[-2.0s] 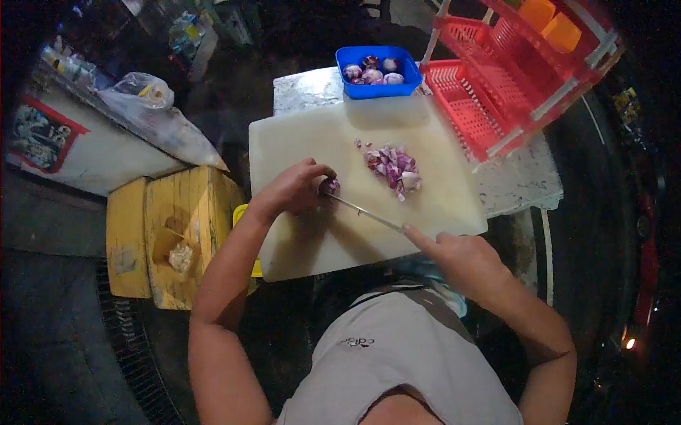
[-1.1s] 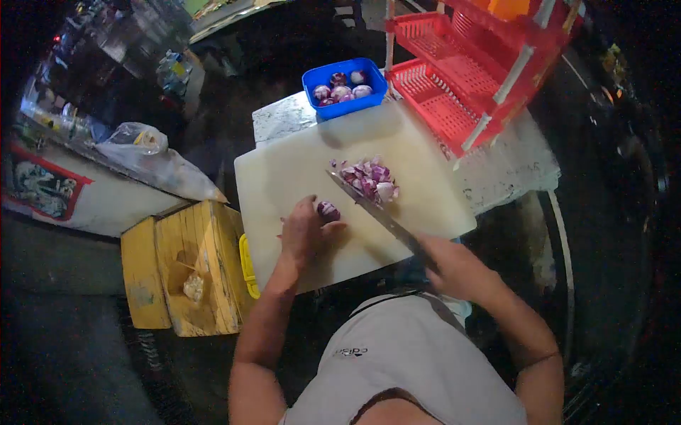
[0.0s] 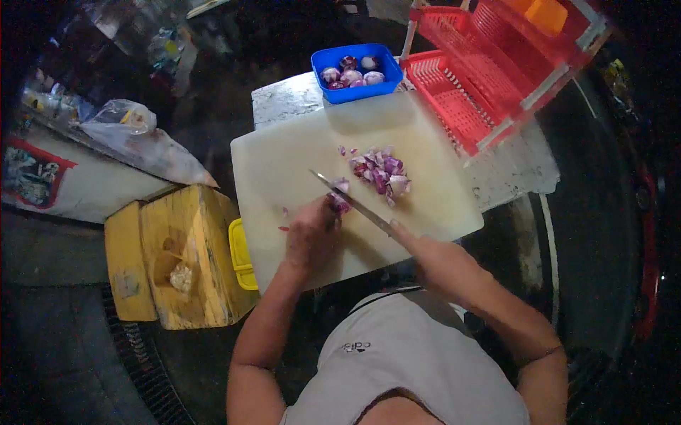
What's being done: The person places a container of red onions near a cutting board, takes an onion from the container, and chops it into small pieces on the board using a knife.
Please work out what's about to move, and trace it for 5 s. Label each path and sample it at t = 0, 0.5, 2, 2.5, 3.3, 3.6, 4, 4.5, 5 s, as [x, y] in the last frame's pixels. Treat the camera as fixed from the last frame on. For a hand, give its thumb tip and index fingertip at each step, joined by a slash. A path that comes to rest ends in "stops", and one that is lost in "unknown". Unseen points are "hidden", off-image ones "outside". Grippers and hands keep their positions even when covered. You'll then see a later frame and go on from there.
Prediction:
large kitchen knife: [368, 215] [349, 217] [374, 200] [368, 199] [352, 211] [363, 216] [359, 215] [347, 220] [339, 213]
peeled red onion: hidden hidden [343, 66] [318, 209] [308, 204] [318, 205] stops
left hand: [339, 214]/[334, 203] [337, 216]/[332, 206] [334, 74]/[330, 68] [328, 218]/[314, 194] [317, 213]/[305, 197] [308, 222]/[301, 211] [311, 205]/[304, 199] stops
right hand: [422, 262]/[397, 220] [397, 267]/[373, 226] [403, 235]/[393, 197] [406, 244]/[396, 214] [391, 251]/[381, 222] [402, 253]/[389, 224] [408, 256]/[394, 224] [412, 268]/[383, 228] [403, 271]/[373, 222]

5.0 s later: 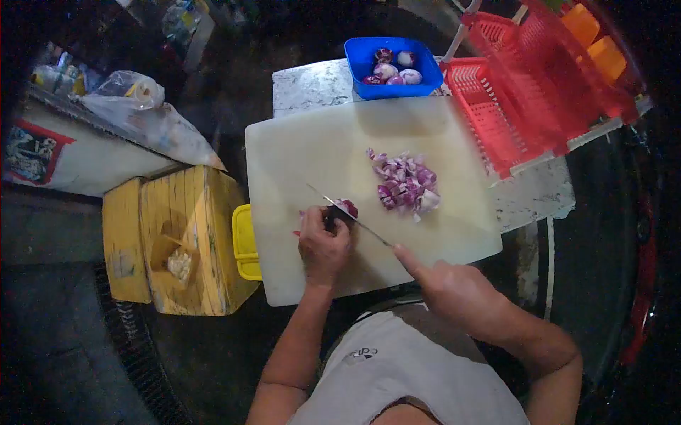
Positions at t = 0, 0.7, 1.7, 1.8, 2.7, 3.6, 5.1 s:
large kitchen knife: [367, 228] [371, 224] [398, 214] [403, 198] [404, 216] [402, 215] [417, 245]
peeled red onion: [339, 212] [295, 220] [286, 210] stops
red onion half: hidden [372, 193] [360, 240] [355, 231] [357, 224] [366, 226] [360, 222]
left hand: [336, 214]/[327, 209] [307, 222]/[294, 202] [354, 227]/[348, 214] [349, 224]/[345, 211] [342, 224]/[339, 201] [341, 227]/[340, 204] [347, 216]/[342, 183]
right hand: [426, 296]/[403, 243] [402, 267]/[392, 220] [424, 249]/[419, 205] [428, 240]/[419, 200] [429, 253]/[428, 219] [430, 253]/[425, 218] [460, 274]/[443, 243]

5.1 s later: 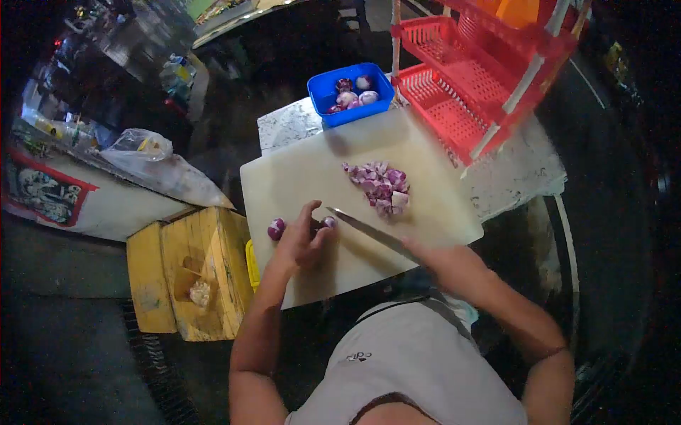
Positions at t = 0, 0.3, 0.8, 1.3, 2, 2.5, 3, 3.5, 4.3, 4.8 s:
large kitchen knife: [383, 238] [379, 238] [374, 235] [371, 243] [369, 247] [369, 252] stops
left hand: [324, 225]/[316, 198] [327, 226]/[324, 200] [327, 229]/[330, 212] stops
right hand: [433, 259]/[405, 232] [436, 265]/[404, 236] [432, 257]/[399, 234] [431, 272]/[394, 241] [429, 276]/[392, 247] [433, 280]/[396, 251] [430, 278]/[394, 249] [429, 283]/[391, 257] [425, 292]/[389, 260] [428, 280]/[399, 252]

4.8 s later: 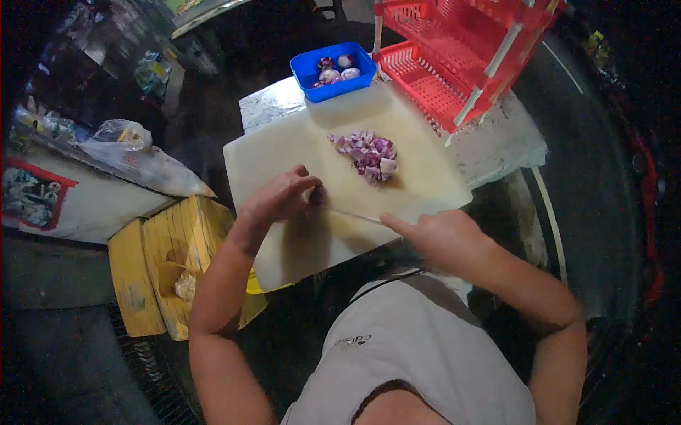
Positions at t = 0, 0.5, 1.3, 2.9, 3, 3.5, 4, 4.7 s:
large kitchen knife: [366, 218] [380, 189] [366, 190] [361, 199] [345, 202] [346, 152] [362, 154] [348, 167]
peeled red onion: hidden [265, 202] [265, 202] [263, 207] [260, 211] [307, 194] [312, 191] [312, 188]
red onion half: [317, 195] [337, 188] [340, 186] hidden hidden hidden hidden hidden
left hand: [307, 201]/[317, 185] [343, 195]/[325, 179] [341, 193]/[337, 178] [267, 192]/[256, 180] [275, 199]/[271, 195] [315, 199]/[311, 191] [309, 202]/[303, 180] [319, 188]/[313, 180]
right hand: [427, 238]/[395, 211] [430, 230]/[406, 196] [428, 230]/[396, 198] [388, 227]/[362, 187] [375, 221]/[356, 188] [380, 192]/[376, 166] [399, 185]/[387, 163] [399, 191]/[365, 165]

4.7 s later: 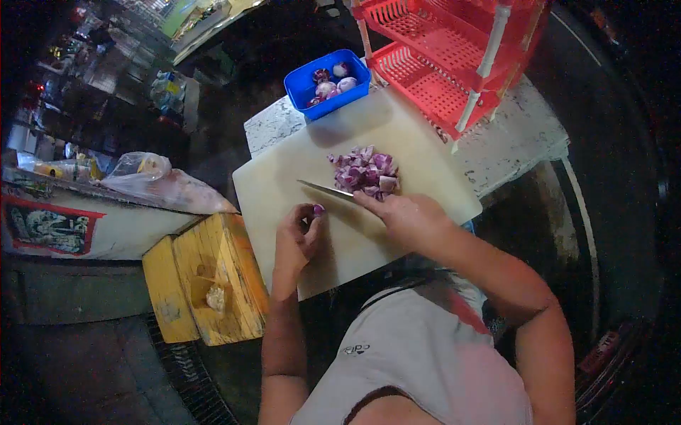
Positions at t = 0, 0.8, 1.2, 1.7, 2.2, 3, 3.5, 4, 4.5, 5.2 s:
large kitchen knife: [343, 195] [361, 219] [361, 219] [352, 227] [357, 233] [355, 235] [349, 231] [350, 236] [343, 237] [347, 242]
left hand: [320, 214]/[315, 206] [316, 213]/[313, 192] [317, 212]/[321, 200] stops
right hand: [397, 217]/[361, 191] [428, 241]/[388, 216] [424, 237]/[384, 214] [415, 249]/[375, 226] [424, 255]/[378, 229] [422, 257]/[374, 230] [414, 253]/[369, 231] [417, 258]/[368, 237] [405, 254]/[362, 231] [409, 261]/[365, 239]

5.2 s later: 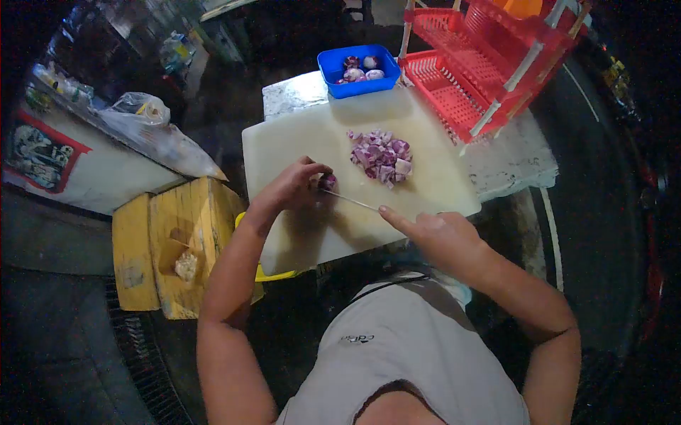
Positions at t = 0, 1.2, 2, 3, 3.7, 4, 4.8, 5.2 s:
large kitchen knife: [367, 206] [415, 192] [406, 184] [378, 184] [359, 178] [362, 180] [376, 176] [398, 173]
peeled red onion: [327, 183] [344, 186] [346, 186] [336, 171] [335, 171] [333, 173] [348, 158] hidden
left hand: [323, 195]/[329, 169] [322, 184]/[329, 168] [359, 184]/[340, 172] [344, 173]/[339, 164] [341, 173]/[339, 166] [338, 176]/[335, 169] [352, 167]/[350, 153] [328, 136]/[333, 128]
right hand: [423, 234]/[387, 205] [458, 219]/[445, 203] [442, 224]/[434, 202] [422, 228]/[407, 194] [405, 223]/[380, 184] [414, 227]/[390, 186] [401, 212]/[391, 177] [422, 210]/[418, 169]

